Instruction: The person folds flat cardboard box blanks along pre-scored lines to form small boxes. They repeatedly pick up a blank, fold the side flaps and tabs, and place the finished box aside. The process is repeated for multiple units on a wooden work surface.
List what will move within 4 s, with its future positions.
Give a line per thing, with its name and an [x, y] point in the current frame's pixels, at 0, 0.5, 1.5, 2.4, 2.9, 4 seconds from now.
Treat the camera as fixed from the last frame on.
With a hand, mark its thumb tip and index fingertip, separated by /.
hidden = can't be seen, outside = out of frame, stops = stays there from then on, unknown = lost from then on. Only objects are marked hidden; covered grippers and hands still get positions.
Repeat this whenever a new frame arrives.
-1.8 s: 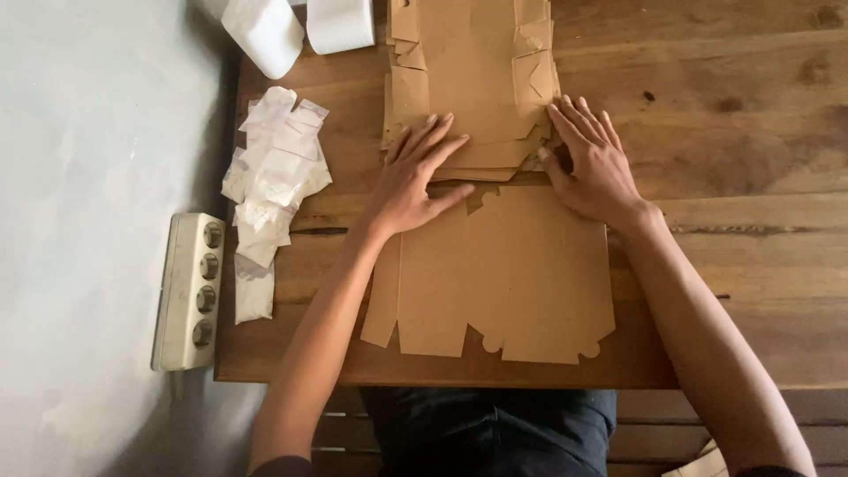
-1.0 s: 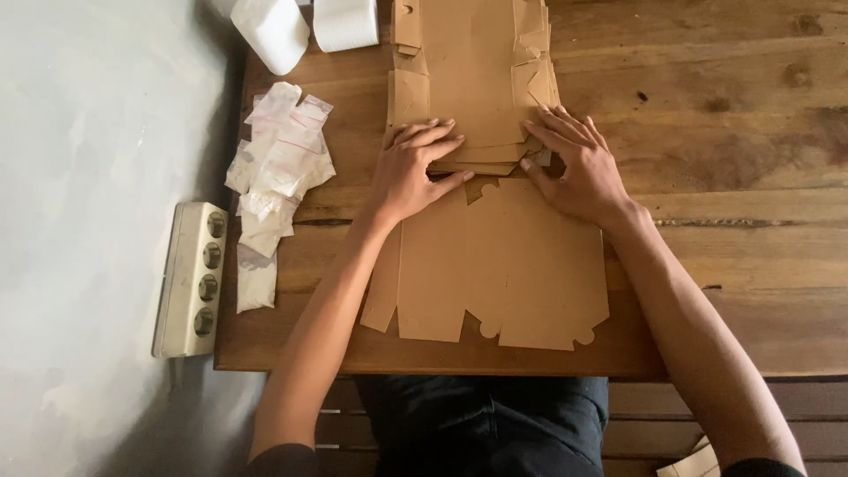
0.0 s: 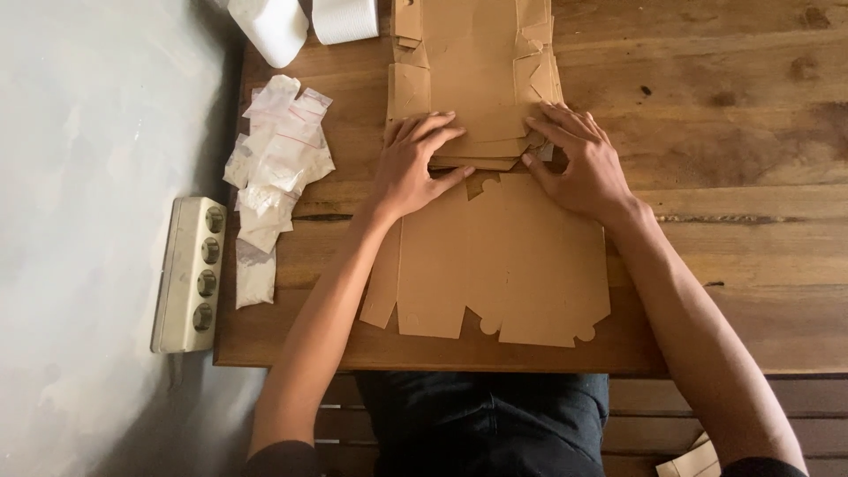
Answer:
right hand: [526, 161]/[528, 121] [527, 162]/[528, 122] [525, 161]/[527, 120] [527, 162]/[526, 122] [527, 162]/[525, 122] [488, 211]/[481, 174]

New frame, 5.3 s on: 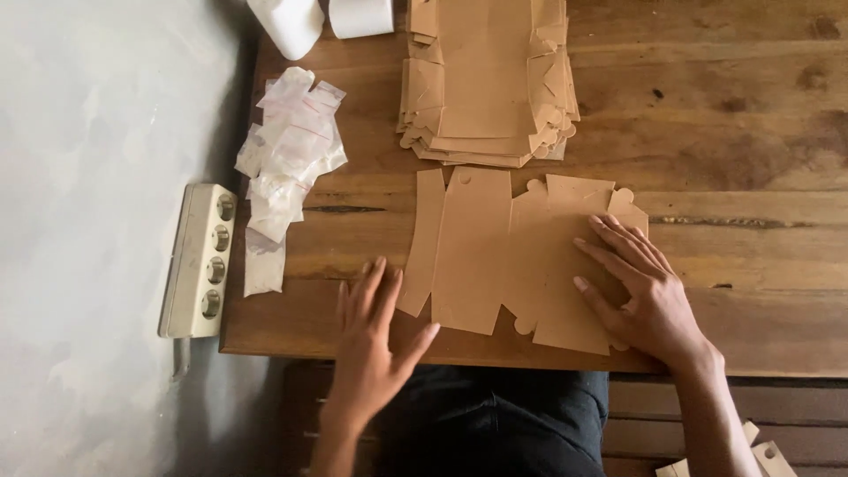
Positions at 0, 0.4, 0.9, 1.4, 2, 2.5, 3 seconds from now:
flat brown cardboard box blank: [525, 257] [524, 257] [525, 258] [432, 266] [435, 242] [521, 257] [501, 265]
left hand: [436, 330]/[400, 265] [422, 314]/[394, 288] [417, 313]/[400, 305] [321, 323]/[301, 321] [502, 327]/[513, 331] [496, 281]/[489, 230] [493, 289]/[482, 232]
right hand: [581, 280]/[580, 239] [580, 280]/[579, 239] [580, 279]/[578, 240] [499, 277]/[484, 258] [456, 295]/[450, 276] [590, 262]/[575, 251] [666, 249]/[654, 206]

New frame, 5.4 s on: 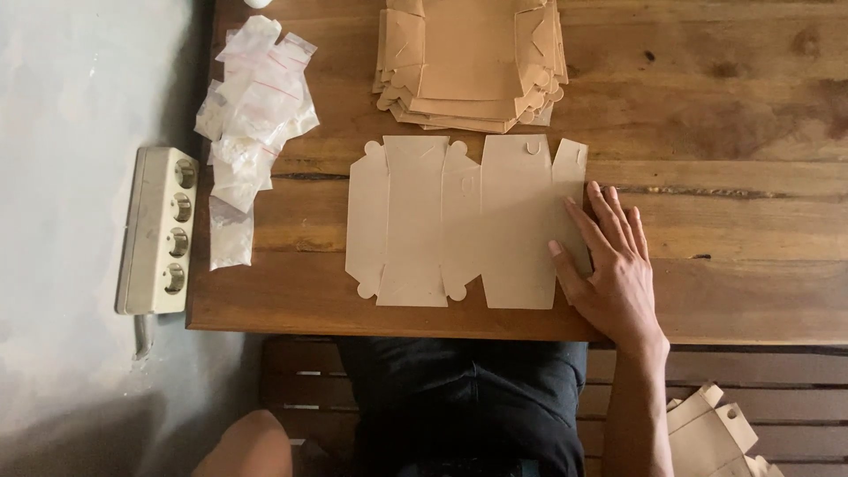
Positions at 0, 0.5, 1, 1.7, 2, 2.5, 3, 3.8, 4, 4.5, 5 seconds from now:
flat brown cardboard box blank: [472, 221] [479, 229] [487, 242] [488, 239] stops
right hand: [552, 248]/[565, 204] [560, 256]/[573, 210] [580, 267]/[610, 213] [579, 268]/[603, 212] [580, 268]/[608, 214] [591, 257]/[606, 217] [565, 263]/[549, 237] [553, 290]/[567, 240] [617, 292]/[615, 245] [629, 288]/[611, 250] [620, 283]/[611, 248]

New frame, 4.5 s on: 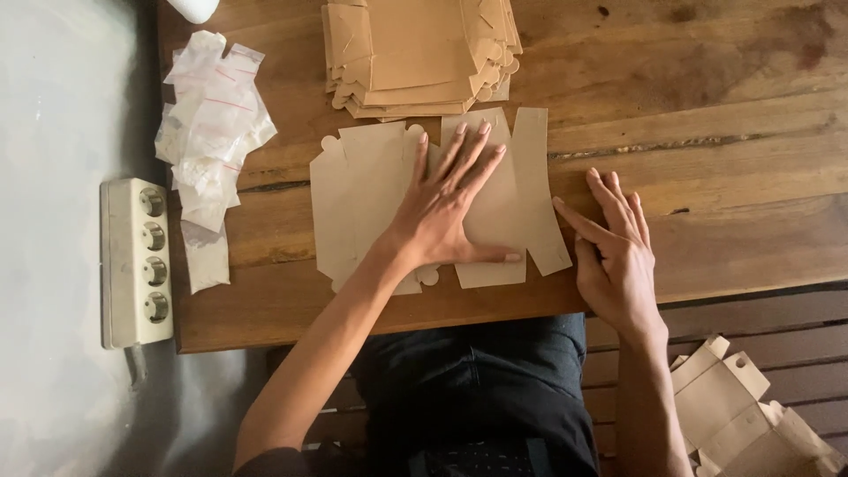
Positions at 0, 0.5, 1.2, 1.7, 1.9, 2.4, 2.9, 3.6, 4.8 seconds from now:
flat brown cardboard box blank: [435, 204] [434, 202] [426, 206] [423, 203] [424, 204] [421, 204] stops
left hand: [511, 266]/[499, 150] [511, 264]/[500, 147] [513, 284]/[503, 132] [500, 271]/[498, 150] [501, 274]/[495, 150] [501, 276]/[495, 150] [507, 274]/[494, 148] [498, 254]/[489, 146] [493, 259]/[494, 146]
right hand: [578, 234]/[554, 198] [567, 230]/[553, 196] [526, 243]/[511, 200] [513, 247]/[519, 191] [510, 245]/[536, 185] [507, 216]/[540, 153] [498, 160]/[538, 101] [503, 198]/[539, 138] [497, 162]/[526, 107]

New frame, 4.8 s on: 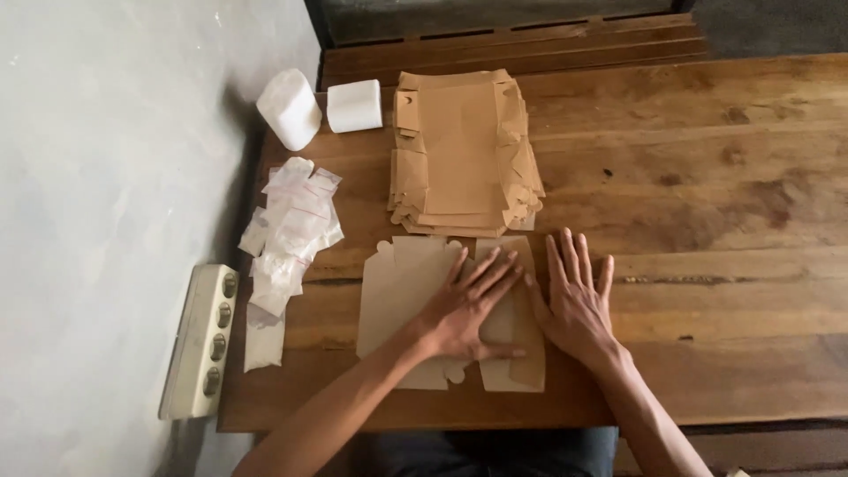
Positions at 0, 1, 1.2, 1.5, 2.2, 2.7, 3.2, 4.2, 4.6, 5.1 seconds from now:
left hand: [523, 365]/[524, 267] [514, 364]/[520, 272] [516, 363]/[520, 270] [521, 363]/[517, 270] [516, 362]/[510, 265] [515, 362]/[510, 267] [518, 332]/[510, 266] [518, 334]/[506, 292] stops
right hand: [525, 279]/[549, 237] [525, 335]/[553, 289] [522, 316]/[551, 271] [520, 276]/[547, 236] [530, 327]/[555, 284] [521, 303]/[548, 259] [518, 267]/[548, 230] [520, 294]/[551, 250] [519, 255]/[551, 218] [527, 329]/[553, 278]

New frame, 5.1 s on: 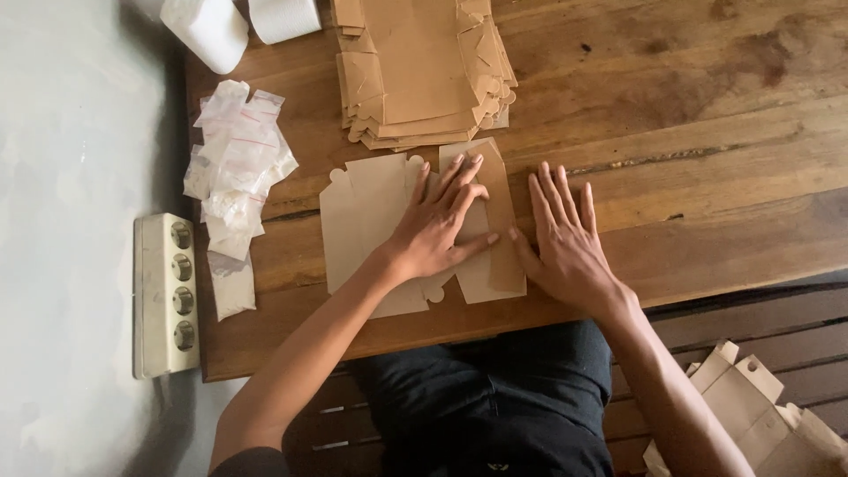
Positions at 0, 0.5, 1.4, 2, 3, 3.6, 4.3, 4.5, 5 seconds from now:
flat brown cardboard box blank: [425, 228] [425, 228] [425, 227] [423, 228] [425, 146] [427, 225] [434, 222] stops
left hand: [499, 241]/[481, 202] [499, 241]/[482, 203] [498, 243]/[482, 202] [494, 232]/[482, 193] [248, 125]/[314, 110] [318, 153]/[306, 150] [462, 232]/[468, 201] [492, 274]/[511, 233] [591, 331]/[618, 274]
right hand: [510, 235]/[532, 177] [508, 223]/[527, 166] [521, 242]/[526, 165] [503, 195]/[509, 139] [542, 173]/[553, 171] [523, 207]/[526, 183] [533, 205]/[526, 189] stops

